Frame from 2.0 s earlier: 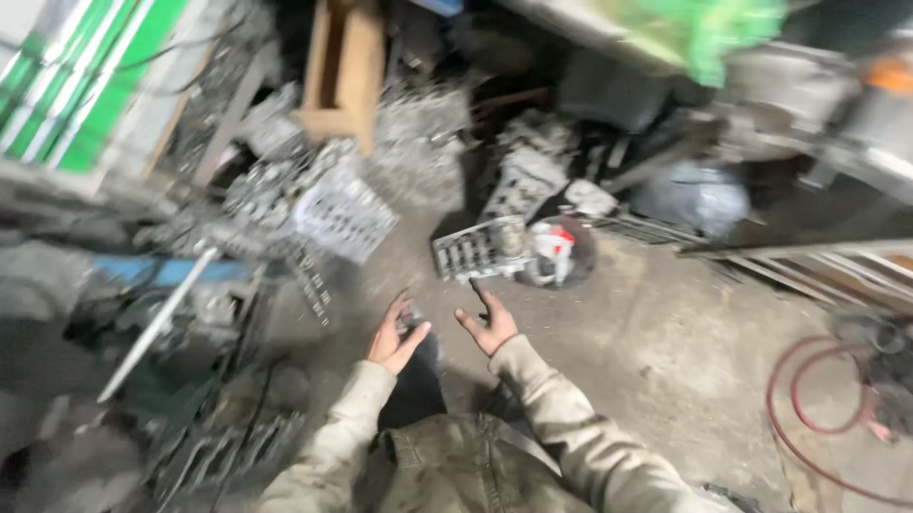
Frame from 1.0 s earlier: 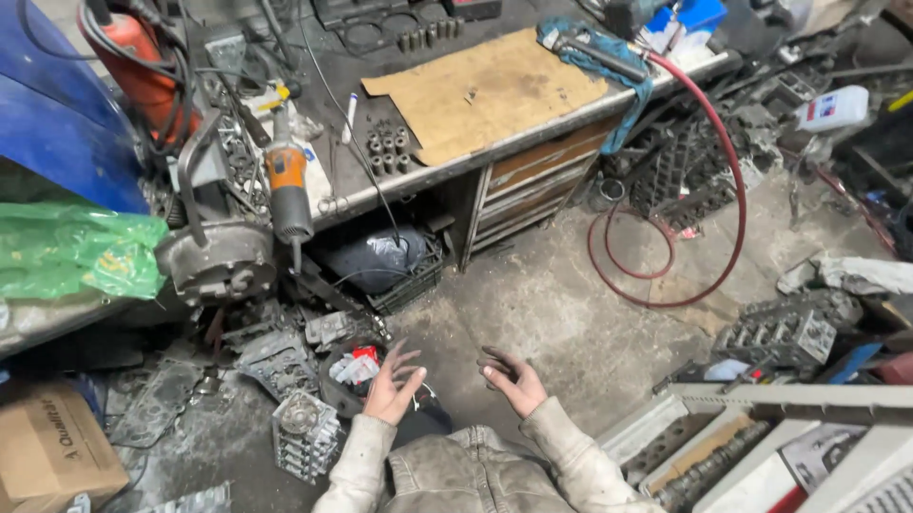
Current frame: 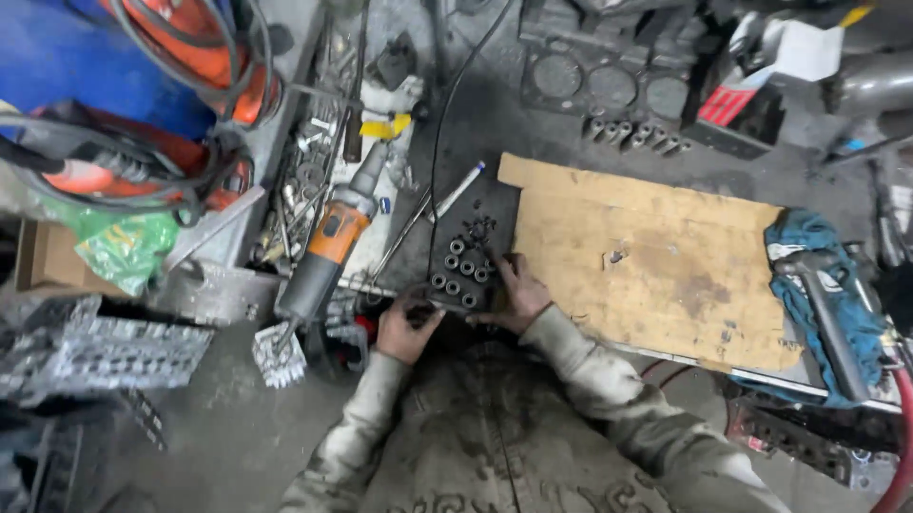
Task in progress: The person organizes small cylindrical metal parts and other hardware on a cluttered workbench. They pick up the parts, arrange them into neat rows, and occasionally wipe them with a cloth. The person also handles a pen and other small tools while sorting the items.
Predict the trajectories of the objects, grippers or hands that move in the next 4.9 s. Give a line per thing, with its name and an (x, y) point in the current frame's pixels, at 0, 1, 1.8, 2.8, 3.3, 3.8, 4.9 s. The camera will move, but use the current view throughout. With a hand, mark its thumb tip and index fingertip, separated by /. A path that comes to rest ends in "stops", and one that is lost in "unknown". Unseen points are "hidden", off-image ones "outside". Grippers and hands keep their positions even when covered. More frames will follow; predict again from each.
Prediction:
bunch of metal valve springs: (465, 266) (464, 266) (481, 259) (511, 183) (523, 121) (536, 102) (536, 102)
metal valve spring: hidden hidden hidden (495, 269) (495, 269) (495, 269) (545, 140)
metal valve spring: hidden hidden hidden (493, 285) (493, 285) (493, 285) (486, 142)
left hand: (442, 313)/(426, 289) (450, 300)/(449, 243) (472, 302)/(450, 255) (503, 213)/(490, 180) (507, 146)/(506, 114) (505, 207)/(497, 159) (490, 156)/(473, 139)
right hand: (472, 322)/(492, 246) (487, 311)/(483, 256) (504, 263)/(479, 225) (525, 218)/(509, 178) (522, 153)/(523, 116) (548, 221)/(539, 188) (540, 155)/(542, 131)

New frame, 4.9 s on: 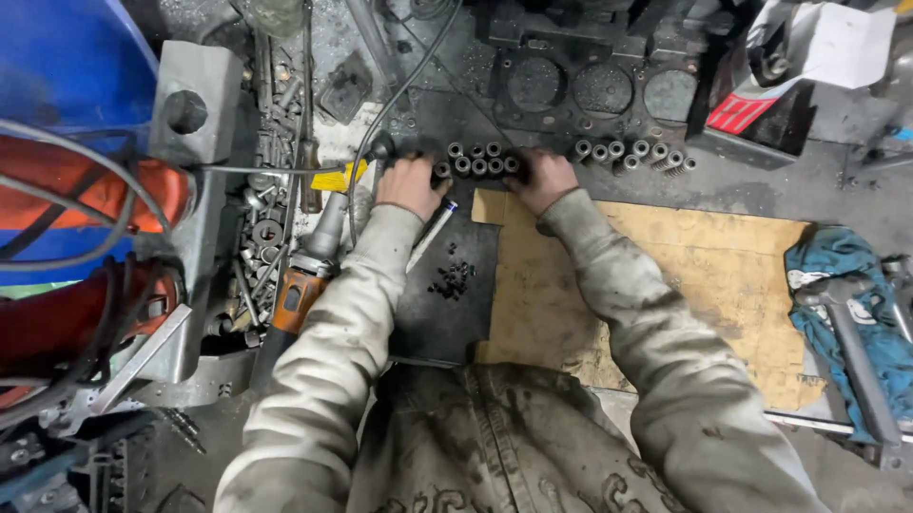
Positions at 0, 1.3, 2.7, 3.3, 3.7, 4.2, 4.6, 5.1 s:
metal valve spring: hidden hidden hidden hidden hidden hidden (647, 179) (627, 199)
left hand: (448, 185)/(429, 163) (457, 188)/(462, 139) (493, 182)/(489, 140) (594, 183)/(608, 139) (603, 187)/(607, 140) (602, 186)/(611, 136) (578, 185)/(575, 157) (581, 177)/(579, 151)
right hand: (506, 182)/(510, 151) (499, 179)/(494, 140) (613, 184)/(638, 140) (642, 186)/(656, 150) (632, 186)/(653, 158) (635, 178)/(651, 153) (637, 193)/(686, 148) (623, 207)/(637, 186)

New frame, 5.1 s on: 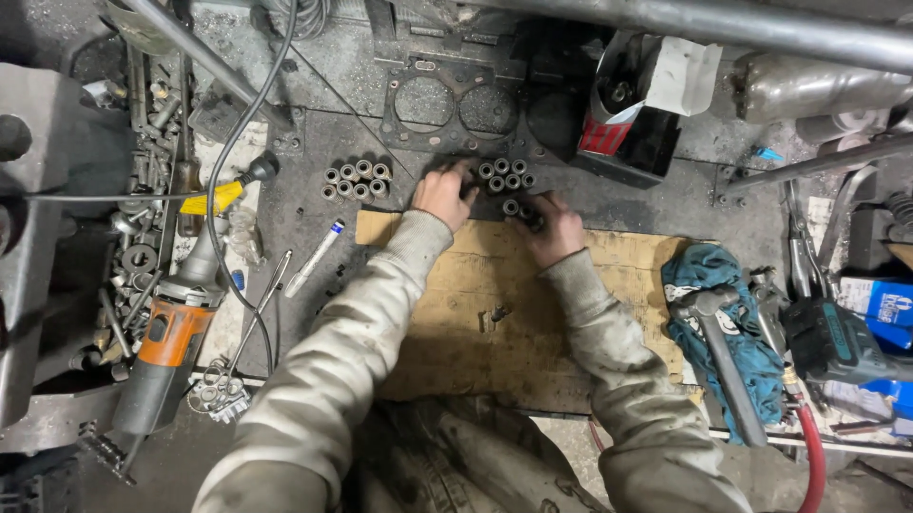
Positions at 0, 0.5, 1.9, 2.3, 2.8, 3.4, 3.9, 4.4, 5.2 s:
left hand: (474, 189)/(470, 164) (470, 214)/(462, 186) (332, 299)/(328, 279) (309, 308)/(318, 291) (305, 299)/(302, 282) (303, 254)/(308, 244) (301, 201)/(293, 191) (303, 190)/(292, 176) (313, 177)/(307, 166)
right hand: (513, 219)/(524, 197) (498, 220)/(507, 199) (440, 269)/(435, 251) (378, 292)/(364, 271) (352, 294)/(355, 281) (312, 266)/(316, 255) (334, 188)/(335, 173) (328, 252)/(332, 229) (363, 292)/(364, 275)

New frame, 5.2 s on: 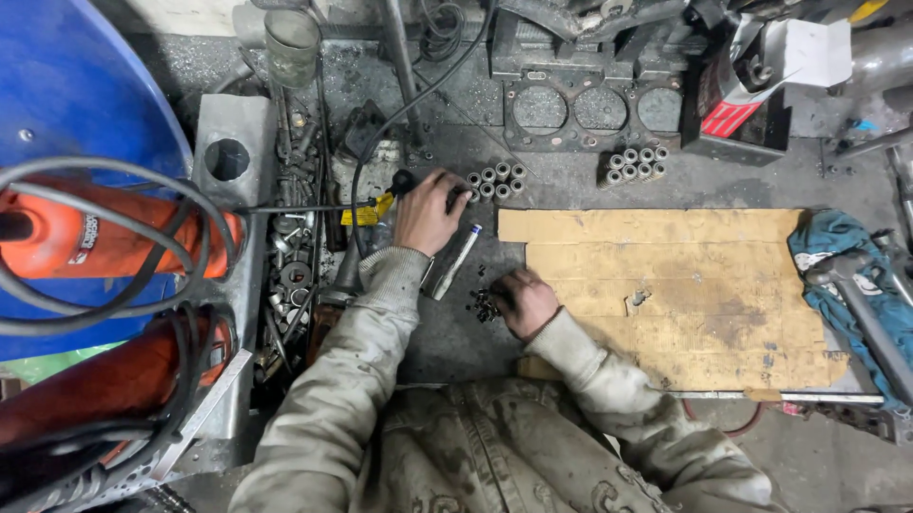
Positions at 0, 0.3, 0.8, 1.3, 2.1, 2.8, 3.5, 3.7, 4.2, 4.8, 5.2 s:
left hand: (467, 194)/(457, 186) (453, 198)/(446, 193) (463, 207)/(458, 195) (465, 210)/(458, 190) (476, 276)/(473, 264) (472, 275)/(471, 258) (465, 285)/(466, 267) (470, 289)/(466, 272) (481, 262)/(473, 248) (478, 239)/(477, 231) (475, 236)/(471, 223)
right hand: (499, 301)/(498, 285) (505, 239)/(508, 232) (488, 194)/(494, 182) (480, 214)/(483, 202) (492, 203)/(491, 187) (500, 249)/(500, 238) (490, 279)/(485, 261) (506, 209)/(515, 202) (508, 197)/(516, 184) (490, 247)/(491, 231) (488, 237)/(491, 229)

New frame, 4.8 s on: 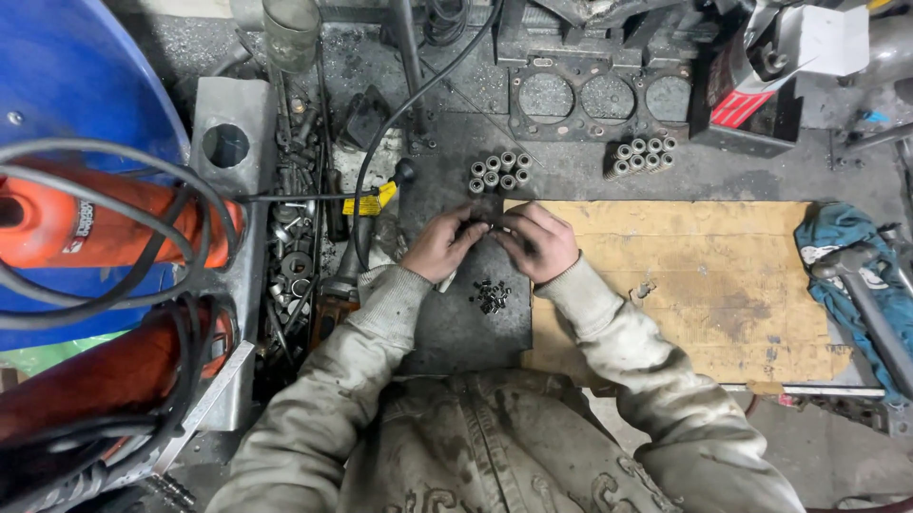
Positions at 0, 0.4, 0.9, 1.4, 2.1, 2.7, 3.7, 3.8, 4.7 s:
left hand: (485, 227)/(484, 219) (483, 224)/(478, 210) (478, 179)/(479, 169) (500, 214)/(499, 200) (494, 213)/(497, 208) (496, 257)/(496, 242) (468, 301)/(460, 288) (470, 296)/(464, 284) (502, 273)/(502, 267)
right hand: (498, 236)/(500, 219) (495, 225)/(499, 217) (503, 239)/(500, 231) (511, 212)/(514, 205) (510, 225)/(509, 212) (523, 191)/(526, 179) (514, 198)/(509, 182) (512, 198)/(513, 185) (518, 270)/(515, 260)

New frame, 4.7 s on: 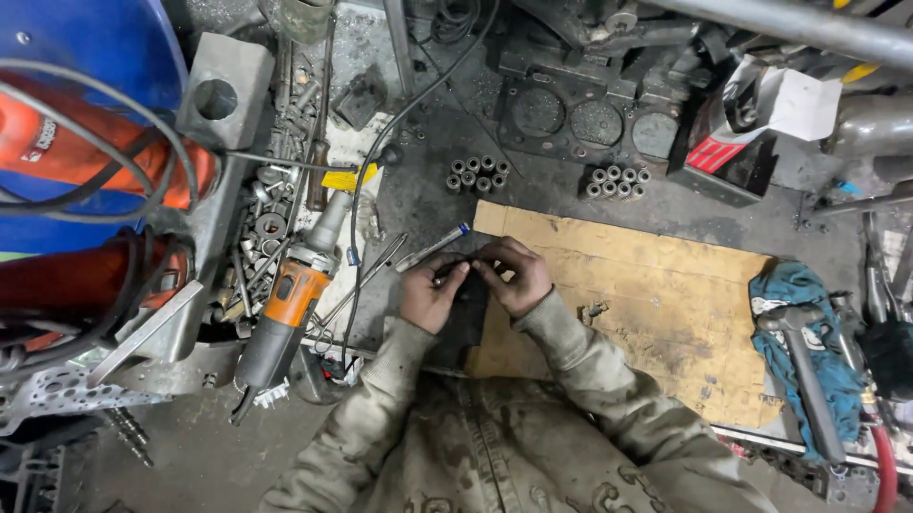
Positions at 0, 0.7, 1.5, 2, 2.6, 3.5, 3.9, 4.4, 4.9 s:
left hand: (464, 267)/(466, 262) (442, 289)/(436, 273) (466, 261)/(457, 251) (466, 263)/(461, 254) (462, 255)/(457, 246) (471, 201)/(474, 181) (491, 204)/(492, 180) (497, 205)/(495, 184) (497, 209)/(495, 176)
right hand: (479, 266)/(477, 256) (504, 182)/(506, 168) (480, 266)/(480, 257) (512, 169)/(517, 157) (506, 168)/(508, 152) (504, 181)/(511, 171) (500, 197)/(508, 183) (506, 193)/(516, 189) (509, 179)/(518, 168)

